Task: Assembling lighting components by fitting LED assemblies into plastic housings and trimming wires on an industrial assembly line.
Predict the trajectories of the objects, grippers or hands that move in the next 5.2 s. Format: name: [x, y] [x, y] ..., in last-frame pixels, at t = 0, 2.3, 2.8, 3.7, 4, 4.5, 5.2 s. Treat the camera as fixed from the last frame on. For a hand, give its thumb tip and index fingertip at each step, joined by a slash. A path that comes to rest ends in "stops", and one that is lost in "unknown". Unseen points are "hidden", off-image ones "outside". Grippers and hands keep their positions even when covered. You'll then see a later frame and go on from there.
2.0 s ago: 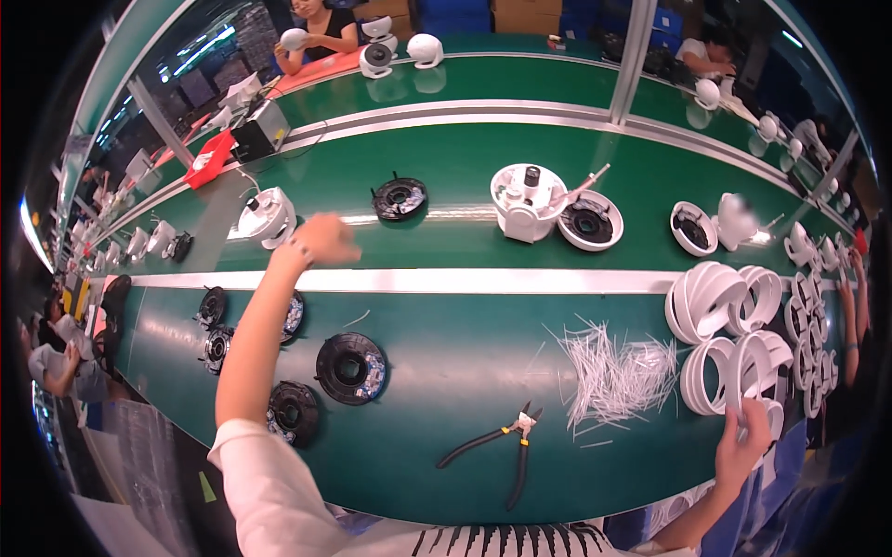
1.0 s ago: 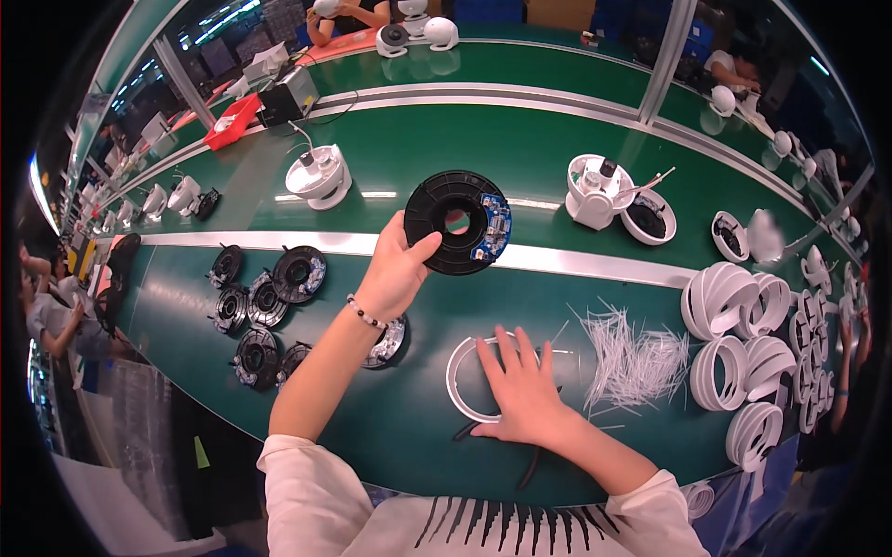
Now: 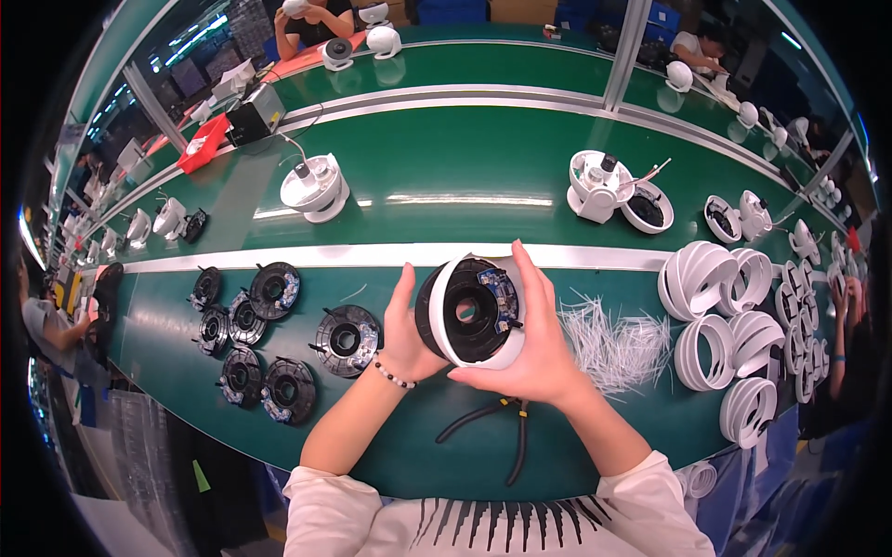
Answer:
black LED disc: [467, 309] [525, 195] stops
white plastic housing ring: [477, 312] [525, 195] stops
white device body with wires: [315, 188] [370, 174] [405, 177] [419, 183] stops
black and yellow wire cutters: [505, 418] [505, 418] [505, 418] [505, 418] [525, 442] [511, 382] [475, 409]
left hand: [412, 266]/[479, 261] [368, 177]/[384, 174] [405, 198]/[409, 186] [461, 426]/[454, 382] [467, 443]/[474, 413] [445, 439]/[453, 421] [341, 329]/[341, 296]
right hand: [464, 368]/[532, 243] [720, 432]/[745, 411] [488, 480]/[483, 434] [501, 488]/[549, 414] [559, 459]/[554, 417] [519, 391]/[509, 364] [636, 410]/[649, 386]

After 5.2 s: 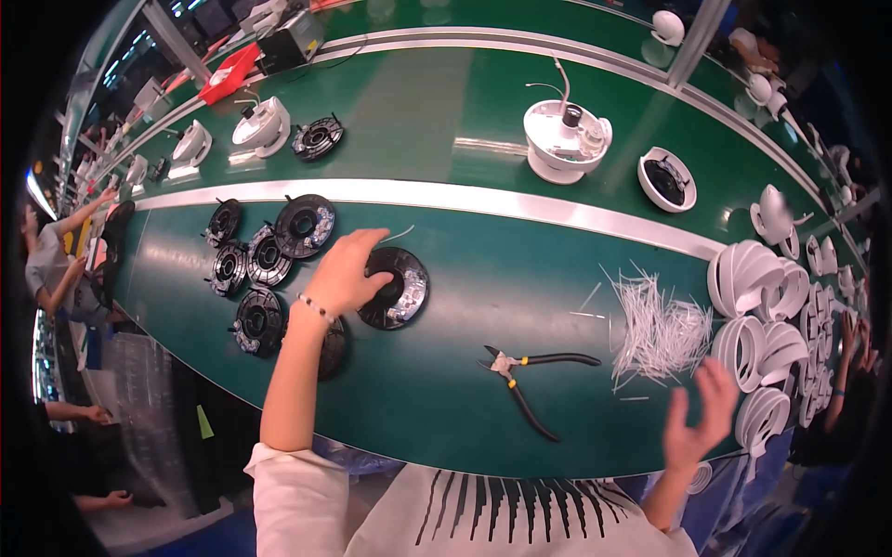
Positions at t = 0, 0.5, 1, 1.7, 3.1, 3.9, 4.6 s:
black LED disc: [392, 288] [445, 286] [504, 298] [474, 292] [509, 312] [508, 324] [601, 332]
white plastic housing ring: [739, 354] [739, 354] [781, 331] [565, 332] [549, 303] [509, 325] [600, 335]
left hand: [385, 273]/[388, 236] [429, 254]/[432, 244] [485, 266]/[495, 260] [451, 261]/[466, 254] [474, 266]/[528, 261] [480, 298]/[526, 282] [571, 275]/[604, 296]
right hand: [684, 394]/[701, 372] [736, 387]/[754, 376] [744, 386]/[756, 377] [567, 383]/[591, 288] [524, 372]/[583, 254] [515, 378]/[542, 264] [641, 344]/[642, 331]

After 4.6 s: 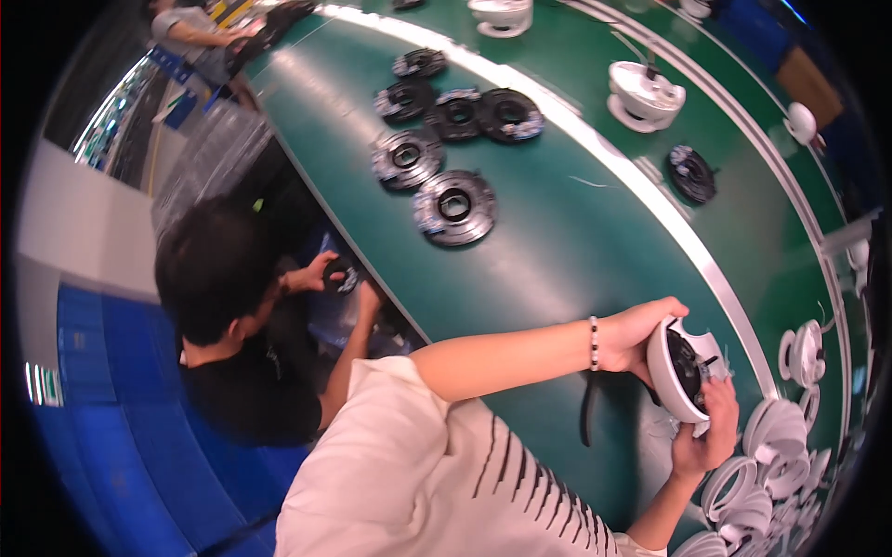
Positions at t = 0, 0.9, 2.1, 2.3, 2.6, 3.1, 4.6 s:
black LED disc: [686, 368] [813, 316] stops
white plastic housing ring: [683, 370] [814, 316] stops
black LED disc: [691, 174] [688, 183] [722, 236] [734, 248] [734, 264] [738, 291] [722, 331]
white plastic housing ring: [729, 487] [742, 474] [648, 365] [645, 362] [678, 364] [741, 350] [709, 333]
left hand: [688, 308]/[695, 345] [706, 177]/[713, 164] [694, 235]/[700, 197] [690, 255]/[709, 206] [695, 241]/[717, 223] [701, 285]/[714, 245] [679, 247]/[710, 304]
right hand: [695, 405]/[709, 392] [710, 506]/[727, 503] [625, 422]/[673, 384] [606, 402]/[678, 336] [639, 388]/[716, 345] [764, 376]/[738, 331] [654, 385]/[736, 299]

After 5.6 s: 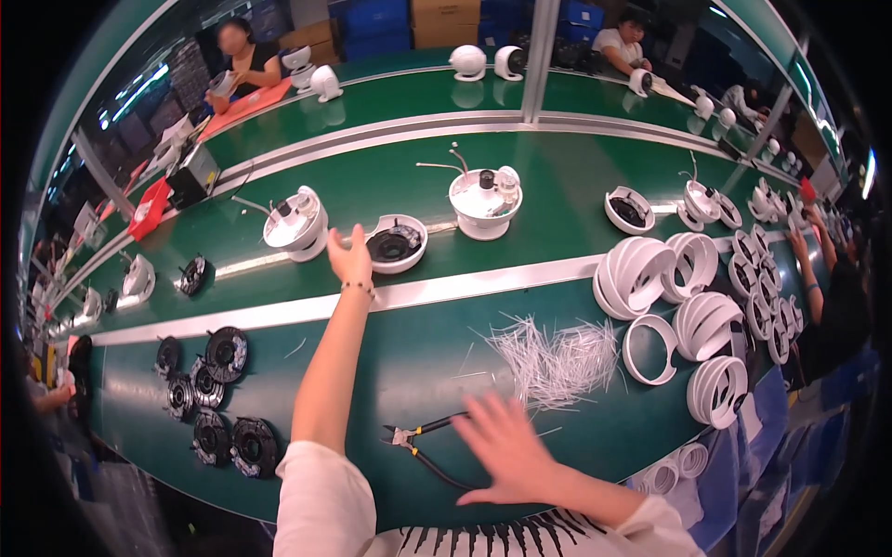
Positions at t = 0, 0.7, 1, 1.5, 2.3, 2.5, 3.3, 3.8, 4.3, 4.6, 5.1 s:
black and yellow wire cutters: [421, 441] [552, 130] [544, 148] [538, 160] [371, 155] [375, 167] [408, 115] [356, 134] [323, 160] [334, 154] [337, 152]
black LED disc: [192, 276] [192, 276] [192, 276] [192, 276] [192, 276] [192, 276] [192, 276] [277, 258] [269, 326] [261, 341] [261, 341]
white device body with wires: [137, 277] [137, 277] [137, 277] [137, 277] [137, 277] [137, 277] [137, 277] [137, 277] [137, 277] [201, 248] [219, 237]
left hand: [361, 226]/[341, 227] [469, 193]/[462, 183] [496, 192]/[488, 194] [500, 170]/[493, 173] [350, 225]/[343, 229] [358, 220]/[352, 224] [399, 251]/[397, 253] [284, 267]/[285, 256] [295, 340]/[281, 324] [212, 235]/[210, 250] [215, 244]/[219, 236]
right hand: [477, 481]/[477, 417] [597, 135]/[585, 116] [573, 141]/[556, 127] [575, 150]/[566, 145] [401, 125]/[376, 125] [399, 135]/[375, 138] [443, 86]/[420, 85] [395, 90]/[355, 93] [362, 111]/[321, 114] [381, 109]/[331, 107] [386, 109]/[339, 105]

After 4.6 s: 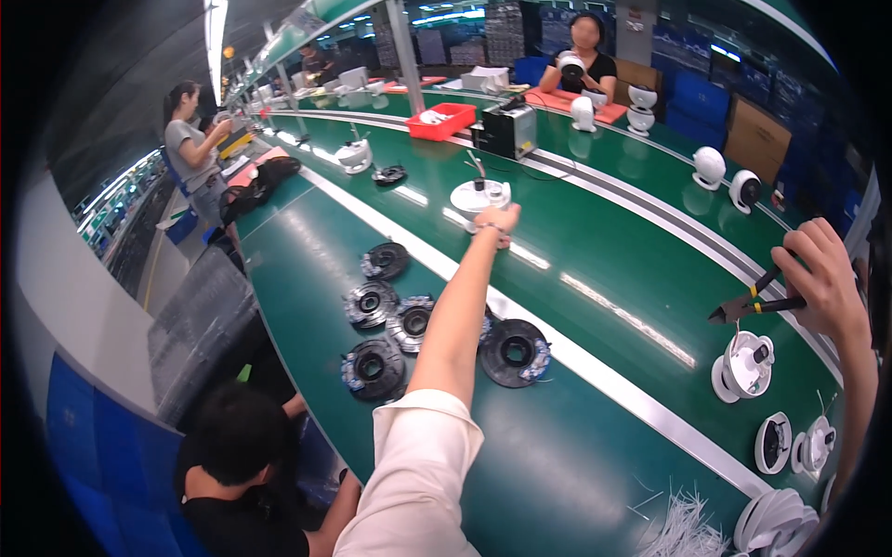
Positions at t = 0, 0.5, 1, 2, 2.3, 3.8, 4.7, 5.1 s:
black and yellow wire cutters: [757, 299] [752, 293] [757, 322] [801, 420] [820, 477] outside outside outside
black LED disc: [514, 352] [514, 352] [514, 352] [514, 352] [514, 352] [514, 352] [598, 388] [651, 468]
white device body with wires: [479, 199] [517, 205] [712, 360] [796, 501] [756, 449] [767, 396] [789, 427] [789, 427]
left hand: [515, 206]/[497, 213] [510, 215]/[517, 210] [628, 363]/[635, 314] [705, 448]/[723, 382] [689, 419]/[708, 364] [730, 377]/[721, 372] [592, 370]/[603, 344] [655, 447]/[657, 431]
right hand: [798, 289]/[784, 257] [796, 288]/[782, 256] [780, 357]/[799, 315] [807, 445]/[827, 428] unknown

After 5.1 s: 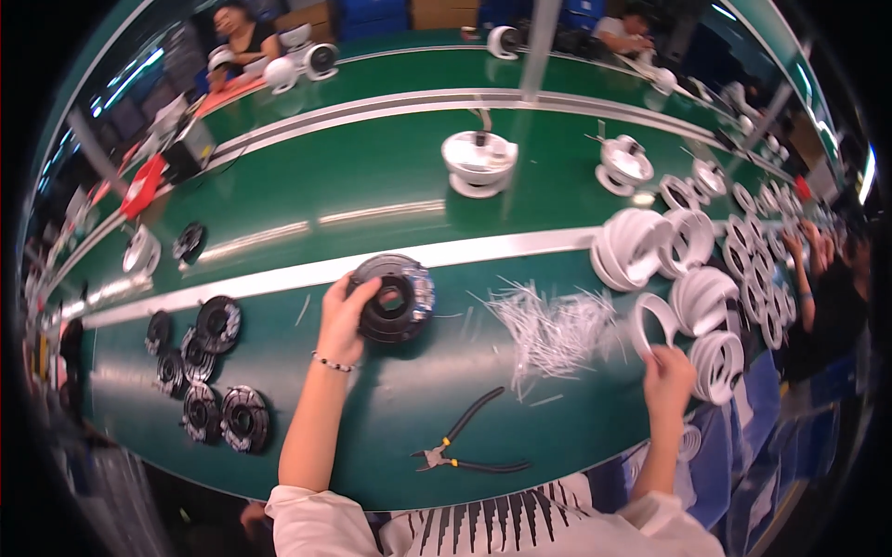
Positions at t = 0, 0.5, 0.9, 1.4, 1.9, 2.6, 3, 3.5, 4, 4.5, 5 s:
black LED disc: [390, 298] [397, 296] [399, 277] [407, 296] [412, 302] [431, 326] [433, 330] [436, 332] [448, 315] [473, 249] [456, 186]
white plastic housing ring: [654, 329] [425, 406] [400, 407] [496, 290] [510, 284] [425, 316] [424, 328] [430, 329] [451, 318] [475, 258] [456, 188]
left hand: [374, 281]/[374, 269] [364, 276]/[374, 267] [364, 267]/[373, 257] [365, 291]/[379, 275] [365, 294]/[387, 277] [378, 287]/[435, 281] [368, 284]/[448, 281] [403, 307]/[450, 294] [405, 279]/[454, 293] [434, 235]/[468, 245] [397, 164]/[389, 173]
right hand: [645, 356]/[649, 352] [474, 406]/[494, 394] [436, 445]/[430, 349] [557, 292]/[516, 260] [592, 271]/[511, 261] [415, 374]/[479, 260] [416, 386]/[465, 270] [425, 383]/[461, 274] [482, 341]/[476, 303] [567, 297]/[596, 248] [660, 266]/[664, 268]

